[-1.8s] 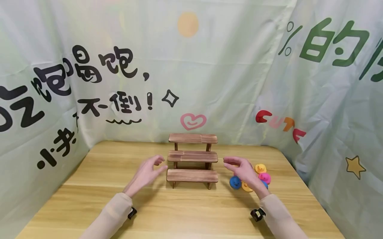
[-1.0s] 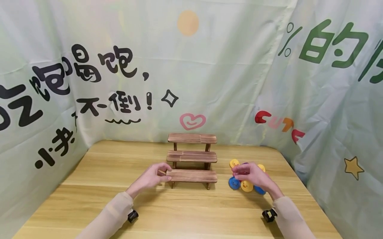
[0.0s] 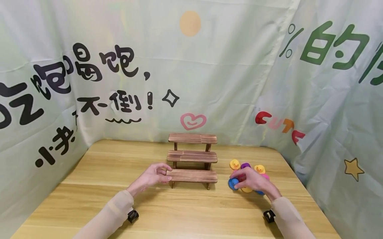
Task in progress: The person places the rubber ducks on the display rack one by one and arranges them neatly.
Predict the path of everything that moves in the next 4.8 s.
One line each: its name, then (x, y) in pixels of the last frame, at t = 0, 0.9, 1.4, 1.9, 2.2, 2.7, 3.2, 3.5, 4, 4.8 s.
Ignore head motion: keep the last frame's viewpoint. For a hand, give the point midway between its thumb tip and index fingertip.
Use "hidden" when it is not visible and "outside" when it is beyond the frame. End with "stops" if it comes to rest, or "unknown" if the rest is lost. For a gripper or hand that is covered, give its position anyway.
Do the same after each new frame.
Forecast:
blue rubber duck: (234, 184) (228, 174) (225, 168) (218, 160) (213, 158) (203, 158) (194, 147) (190, 143) (188, 138) (181, 136)
right hand: (236, 184) (230, 174) (227, 169) (220, 160) (215, 157) (204, 157) (196, 146) (193, 141) (189, 136) (181, 133)

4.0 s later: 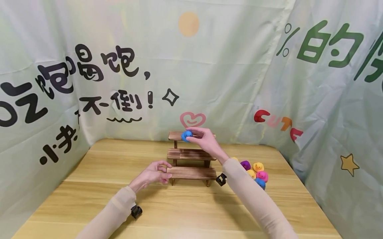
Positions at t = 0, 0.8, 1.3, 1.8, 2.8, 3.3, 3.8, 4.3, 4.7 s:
blue rubber duck: (187, 136) (181, 134) stops
right hand: (188, 134) (181, 131) (180, 131) (181, 131) (193, 132) (206, 140) (218, 148) (228, 153) (236, 160)

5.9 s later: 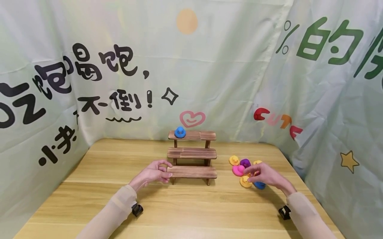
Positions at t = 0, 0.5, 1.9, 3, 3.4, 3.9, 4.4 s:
yellow rubber duck: (246, 181) (245, 181) (233, 166) (212, 153) (205, 148) (202, 142) (198, 138)
right hand: (249, 178) (248, 181) (235, 165) (214, 152) (207, 146) (205, 140) (200, 136)

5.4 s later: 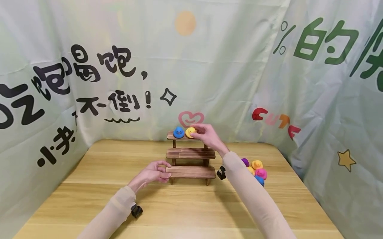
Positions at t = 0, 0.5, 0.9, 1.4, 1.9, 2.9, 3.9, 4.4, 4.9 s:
right hand: (192, 131) (192, 131) (192, 131) (193, 131) (197, 130) (214, 142) (225, 152) (233, 160) (247, 170)

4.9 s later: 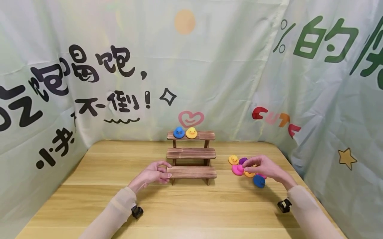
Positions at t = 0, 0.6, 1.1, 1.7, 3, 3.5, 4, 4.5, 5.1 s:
blue rubber duck: (259, 181) (259, 181) (259, 182) (258, 183) (243, 170) (234, 162) (227, 155) (218, 146) (212, 139)
right hand: (248, 170) (261, 177) (263, 181) (261, 184) (246, 169) (236, 163) (229, 154) (221, 145) (215, 137)

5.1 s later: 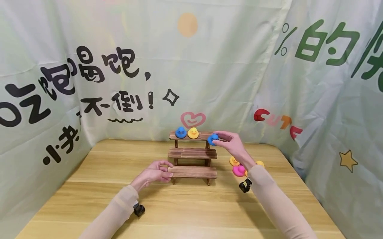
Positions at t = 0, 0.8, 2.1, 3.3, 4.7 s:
blue rubber duck: (213, 139) (208, 135) (206, 134) stops
right hand: (216, 137) (211, 133) (208, 132) (219, 130) (241, 161)

